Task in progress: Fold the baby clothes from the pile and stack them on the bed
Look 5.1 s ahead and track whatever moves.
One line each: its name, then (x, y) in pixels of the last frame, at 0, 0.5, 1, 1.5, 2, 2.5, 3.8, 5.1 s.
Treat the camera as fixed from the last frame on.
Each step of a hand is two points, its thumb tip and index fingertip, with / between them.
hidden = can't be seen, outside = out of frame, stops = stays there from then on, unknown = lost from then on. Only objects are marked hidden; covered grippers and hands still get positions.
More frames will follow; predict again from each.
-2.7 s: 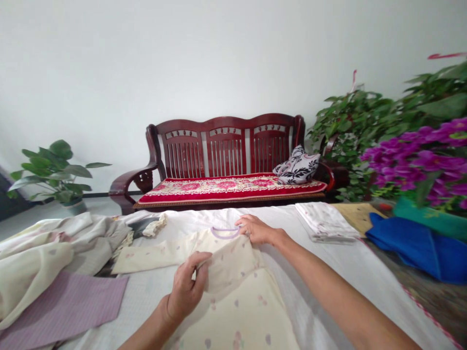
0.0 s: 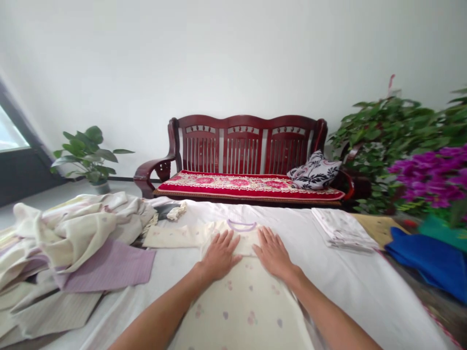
left hand: (241, 256)/(239, 237) (224, 252)/(224, 235) (154, 232)/(158, 226) (161, 223)/(159, 211) (211, 236)/(215, 221) (207, 252)/(205, 232) (227, 240)/(226, 231) (206, 274)/(215, 254)
right hand: (254, 245)/(258, 230) (249, 249)/(250, 233) (248, 251)/(249, 236) (249, 251)/(248, 237) (254, 248)/(250, 243) (256, 231)/(255, 233) (265, 233)/(264, 225) (268, 263)/(263, 243)

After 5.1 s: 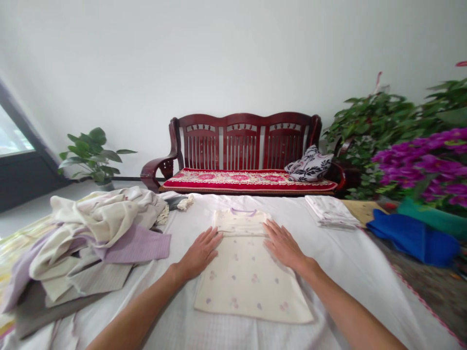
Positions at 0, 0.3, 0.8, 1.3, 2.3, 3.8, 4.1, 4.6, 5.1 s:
cream patterned baby shirt with purple collar: (247, 261) (247, 261) (246, 262) (245, 259) (245, 242) (244, 242) (244, 241) (245, 239) (245, 229)
left hand: (216, 250)/(223, 235) (195, 267)/(208, 264) (197, 282)/(206, 276) (204, 269)/(207, 272) (205, 249)/(207, 242) (202, 264)/(215, 250) (202, 263)/(214, 251) (200, 259)/(214, 249) (213, 237)/(215, 235)
right hand: (267, 240)/(263, 225) (292, 260)/(278, 251) (288, 277)/(278, 270) (285, 277)/(285, 278) (290, 257)/(283, 246) (295, 269)/(277, 259) (292, 264)/(276, 254) (291, 262)/(277, 252) (280, 233)/(277, 235)

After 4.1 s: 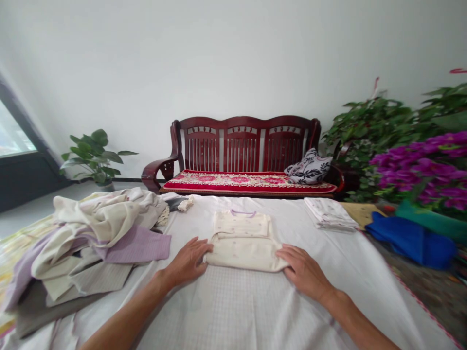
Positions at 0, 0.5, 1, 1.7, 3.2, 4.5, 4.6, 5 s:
cream patterned baby shirt with purple collar: (244, 242) (245, 241) (245, 230) (245, 224) (244, 225) (243, 240) stops
left hand: (201, 264)/(214, 251) (200, 260)/(214, 249) (213, 238)/(215, 236) (217, 209)/(217, 205) (223, 212)/(223, 211) (230, 252)/(227, 255) (227, 250)/(223, 255) (232, 248)/(231, 251)
right hand: (291, 266)/(276, 256) (290, 264)/(276, 254) (279, 235)/(276, 236) (271, 213)/(272, 215) (265, 216)/(263, 215) (255, 242)/(252, 229) (255, 242)/(252, 229) (255, 246)/(250, 234)

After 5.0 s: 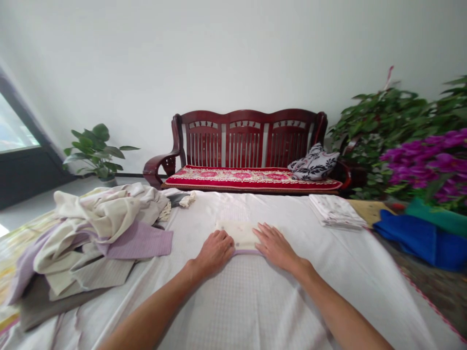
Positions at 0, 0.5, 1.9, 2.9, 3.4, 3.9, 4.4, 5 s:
left hand: (235, 245)/(233, 248) (238, 250)/(239, 253) (199, 242)/(203, 242) (206, 244)/(208, 239) (206, 241)/(207, 239) (210, 242)/(209, 240) stops
right hand: (258, 243)/(252, 231) (262, 246)/(254, 253) (245, 240)/(240, 232) (215, 241)/(215, 244) (214, 246)/(214, 246) (249, 249)/(239, 250) (290, 251)/(283, 253) (292, 251)/(290, 259)

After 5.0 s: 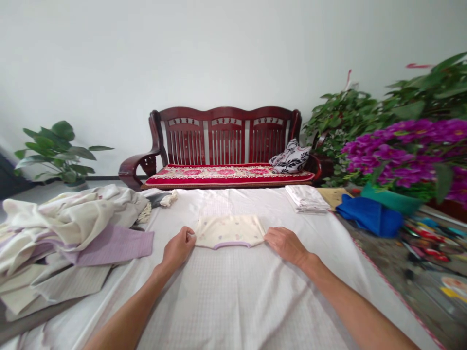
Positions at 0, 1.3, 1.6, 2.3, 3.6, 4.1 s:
cream patterned baby shirt with purple collar: (230, 231) (231, 231) (231, 231) (230, 211) (232, 238) (222, 239)
left hand: (193, 237)/(192, 236) (200, 228)/(196, 221) (201, 228)/(197, 223) (200, 215)/(197, 205) (208, 238)/(204, 225) (195, 235)/(191, 233)
right hand: (270, 237)/(268, 244) (257, 223)/(256, 214) unknown

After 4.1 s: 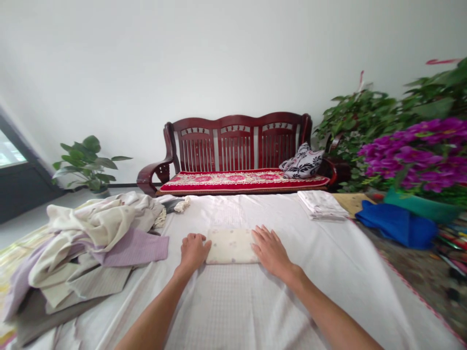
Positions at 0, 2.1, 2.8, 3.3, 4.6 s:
cream patterned baby shirt with purple collar: (233, 245) (235, 251) (243, 245) (248, 245) (268, 244)
left hand: (208, 241)/(203, 239) (207, 242)/(210, 246) (229, 232)/(226, 227) (251, 230)/(243, 220) (268, 249)/(265, 229)
right hand: (255, 244)/(252, 232) (239, 250)/(238, 233) (236, 256)/(236, 237) (249, 242)/(241, 237) (278, 240)/(275, 227)

